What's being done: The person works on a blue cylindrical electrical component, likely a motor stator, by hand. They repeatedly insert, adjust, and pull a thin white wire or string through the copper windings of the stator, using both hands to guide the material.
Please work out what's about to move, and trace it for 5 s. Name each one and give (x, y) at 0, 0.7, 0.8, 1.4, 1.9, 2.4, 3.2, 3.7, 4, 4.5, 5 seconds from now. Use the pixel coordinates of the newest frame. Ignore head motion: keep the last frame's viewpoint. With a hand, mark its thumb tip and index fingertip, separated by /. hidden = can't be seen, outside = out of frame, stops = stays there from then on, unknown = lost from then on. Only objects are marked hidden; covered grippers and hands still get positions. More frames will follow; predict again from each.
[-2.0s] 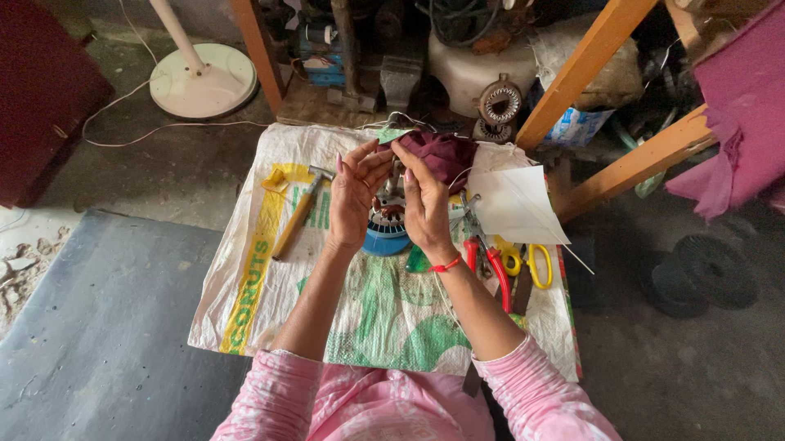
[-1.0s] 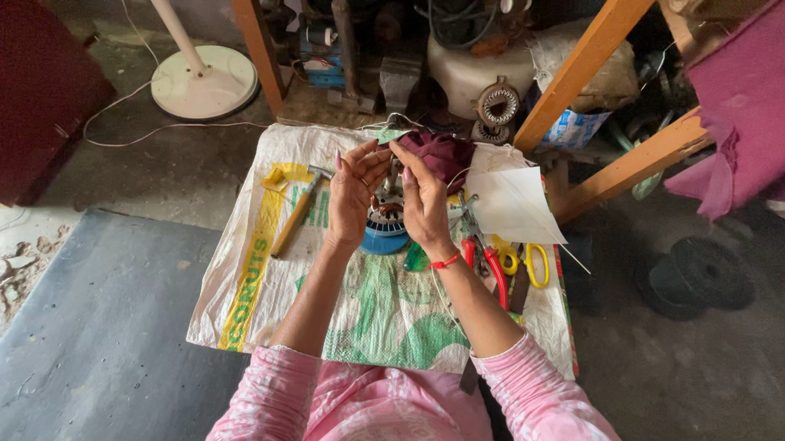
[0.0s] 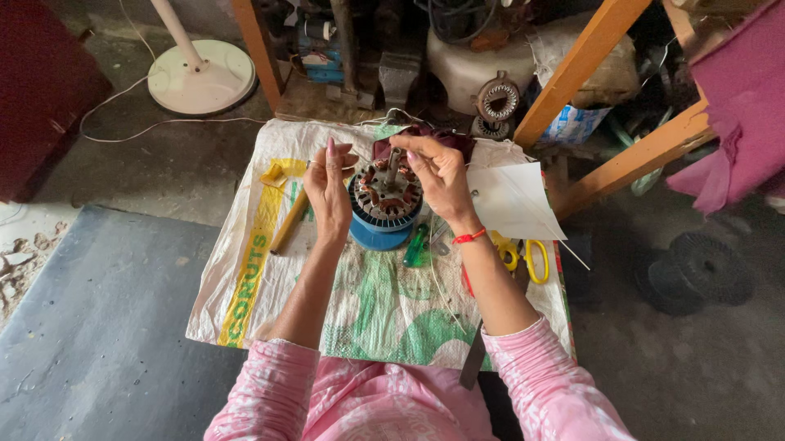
copper-wound stator on blue base: (385, 205) (390, 195) (391, 188) (387, 178) (363, 143) (382, 177) stops
long thin white wire sleeve: (432, 251) (432, 251) (432, 251) (432, 251) (432, 251) (432, 251) (435, 237) (438, 234) (444, 228) stops
left hand: (331, 149)/(349, 149) (358, 169)/(365, 178) (361, 167)/(365, 172) (355, 155)/(357, 161) (325, 115)/(314, 130) (350, 154)/(353, 166) (320, 195)/(347, 198) (384, 196)/(387, 203) (382, 196)/(386, 199) (387, 208)/(391, 212) (387, 216)/(388, 220)
right hand: (409, 154)/(396, 145) (434, 153)/(414, 172) (436, 146)/(416, 165) (426, 142)/(412, 156) (419, 92)/(394, 131) (422, 125)/(403, 160) (422, 193)/(425, 179) (424, 196)/(428, 191) (442, 194)/(448, 190) (456, 191)/(458, 197) (450, 227)/(456, 221)

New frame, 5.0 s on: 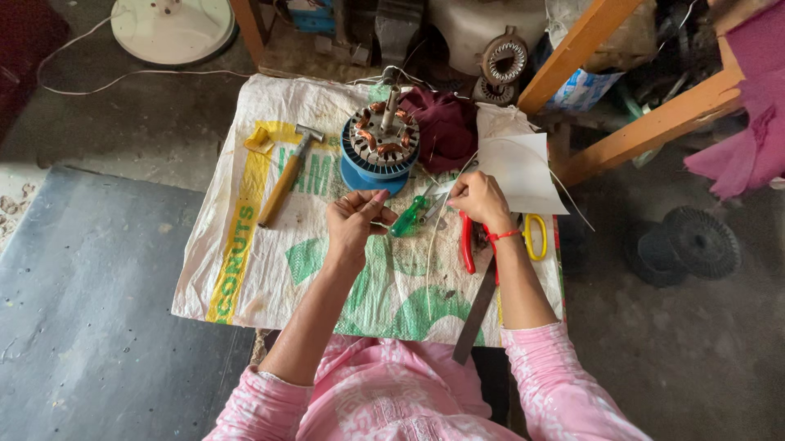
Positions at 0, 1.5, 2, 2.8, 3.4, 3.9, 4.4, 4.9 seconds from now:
long thin white wire sleeve: (443, 208) (438, 211) (438, 211) (438, 211) (438, 211) (438, 205) (435, 205) (392, 221)
left hand: (383, 196)/(383, 200) (386, 188)/(391, 193) (381, 184)/(383, 177) (383, 188)/(387, 184) (429, 228)/(384, 200) (423, 228)/(406, 205) (416, 220)/(398, 207) (364, 195)/(373, 198)
right hand: (449, 203)/(454, 197) (436, 227)/(448, 224) (438, 231)/(448, 225) (440, 227)/(452, 223) (444, 226)/(446, 220) (455, 211)/(442, 199) (452, 229)/(440, 207) (447, 194)/(450, 181)

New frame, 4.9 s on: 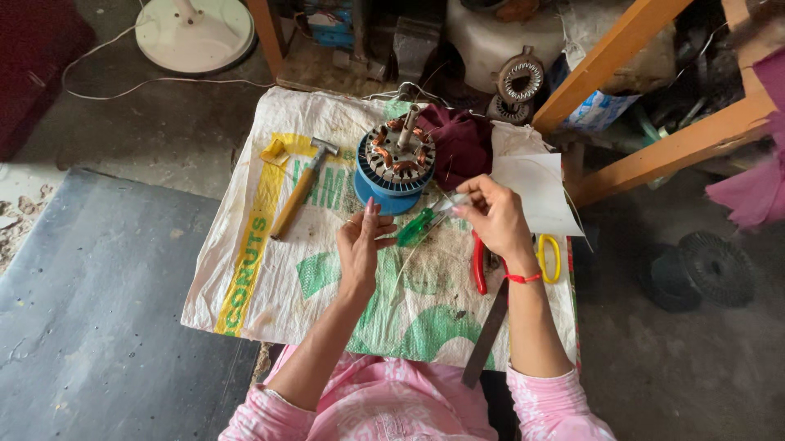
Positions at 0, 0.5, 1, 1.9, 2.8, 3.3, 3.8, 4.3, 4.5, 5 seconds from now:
small razor blade: (457, 202) (393, 195) (390, 187) (383, 207) (385, 217) (386, 218) (384, 204) (388, 184) (389, 212) (385, 186)
left hand: (374, 208)/(383, 212) (393, 219)/(394, 223) (394, 223)/(391, 228) (393, 225)/(392, 230) (394, 226)/(393, 231) (393, 231)/(393, 233) stops
right hand: (457, 210)/(461, 197) (397, 195)/(407, 192) (394, 182)/(405, 182) (393, 202)/(394, 198) (390, 214)/(392, 207) (391, 215)/(394, 209) (389, 202)/(391, 196) (392, 179)/(396, 174) (395, 209)/(395, 203) (391, 183)/(394, 180)

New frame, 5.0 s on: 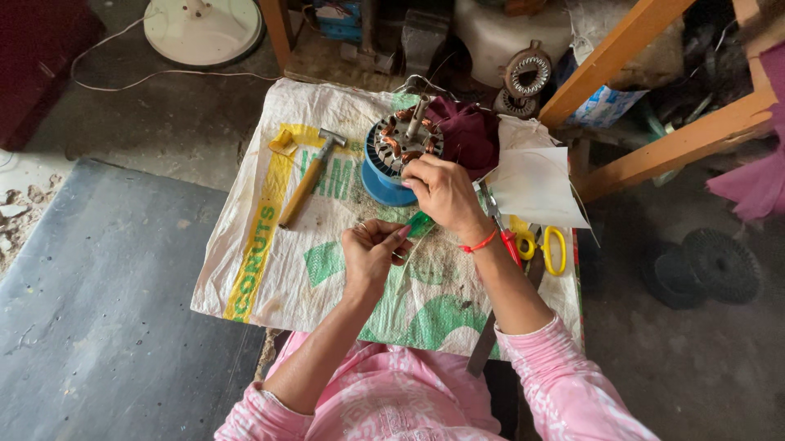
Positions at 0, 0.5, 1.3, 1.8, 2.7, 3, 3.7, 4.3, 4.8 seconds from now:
small razor blade: (399, 181) (418, 196) (400, 208) (397, 199) (400, 208) (402, 204) (402, 219) (403, 222) (403, 183)
left hand: (405, 229)/(405, 231) (400, 232)/(399, 233) (400, 239)/(399, 242) (396, 242)/(398, 243) (394, 244)/(396, 245) (395, 244)/(396, 245) (397, 245)/(398, 247) (392, 242)/(391, 245) (382, 239)/(386, 240)
right hand: (405, 178)/(408, 175) (424, 196)/(425, 191) (402, 207)/(407, 209) (403, 201)/(409, 205) (404, 207)/(413, 208) (409, 201)/(413, 204) (404, 217)/(412, 216) (410, 219)/(415, 220) (405, 189)/(408, 189)

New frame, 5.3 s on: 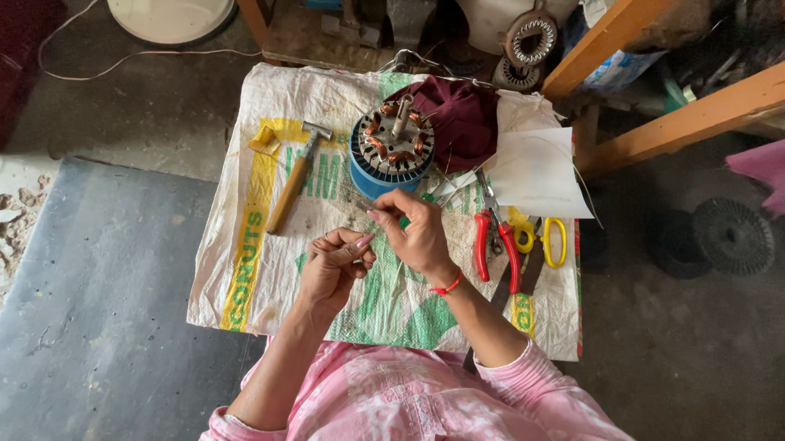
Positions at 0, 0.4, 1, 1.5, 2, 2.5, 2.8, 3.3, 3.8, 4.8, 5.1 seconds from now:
small razor blade: (367, 208) (369, 216) (374, 201) (387, 182) hidden hidden hidden hidden hidden (425, 181) (423, 181)
left hand: (363, 239)/(366, 242) (366, 241)/(367, 243) (366, 244)/(366, 246) (374, 245)/(375, 246) (365, 256)/(367, 246) (363, 263)/(366, 243) (361, 260)/(366, 240) (364, 261)/(368, 240) (359, 260)/(364, 240) (345, 195)/(330, 193) (384, 186)/(372, 191)
right hand: (375, 211)/(378, 212) (374, 215)/(375, 219) (380, 201)/(381, 204) (391, 181)/(392, 182) (384, 184)/(384, 180) (378, 208)/(376, 203) (377, 202)/(372, 199) (379, 198)/(371, 193) (379, 217)/(378, 212) (431, 187)/(435, 187) (428, 187)/(436, 190)

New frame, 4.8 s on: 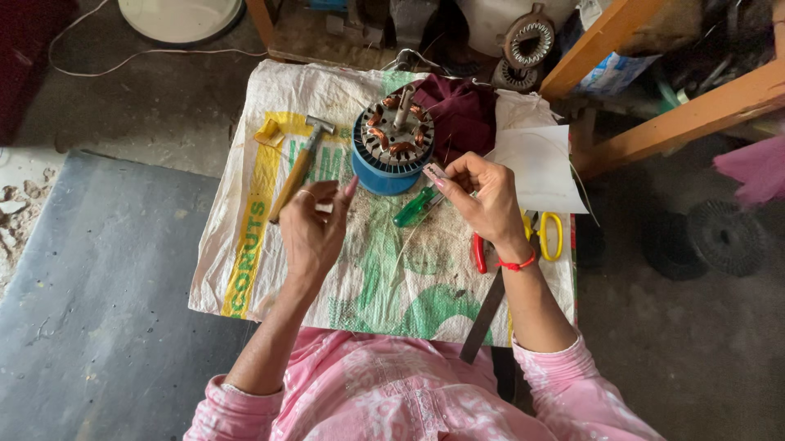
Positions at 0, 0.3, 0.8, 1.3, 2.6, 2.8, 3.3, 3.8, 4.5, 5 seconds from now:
small razor blade: (433, 174) (431, 175) (402, 202) (381, 213) (381, 212) (383, 178) (404, 188) (374, 191) (379, 177) (374, 214)
left hand: (354, 186)/(338, 185) (392, 180)/(379, 185) (387, 218)/(389, 223) (384, 225)/(386, 233) (381, 232)/(378, 239) (380, 232)/(377, 241) (368, 226)/(371, 232) stops
right hand: (439, 180)/(443, 180) (436, 181)/(444, 183) (400, 202)/(406, 204) (383, 213)/(385, 212) (387, 210)/(388, 209) (389, 177)/(395, 183) (412, 191)/(415, 193) (379, 195)/(386, 200) (385, 179)/(386, 181) (378, 215)/(379, 213)

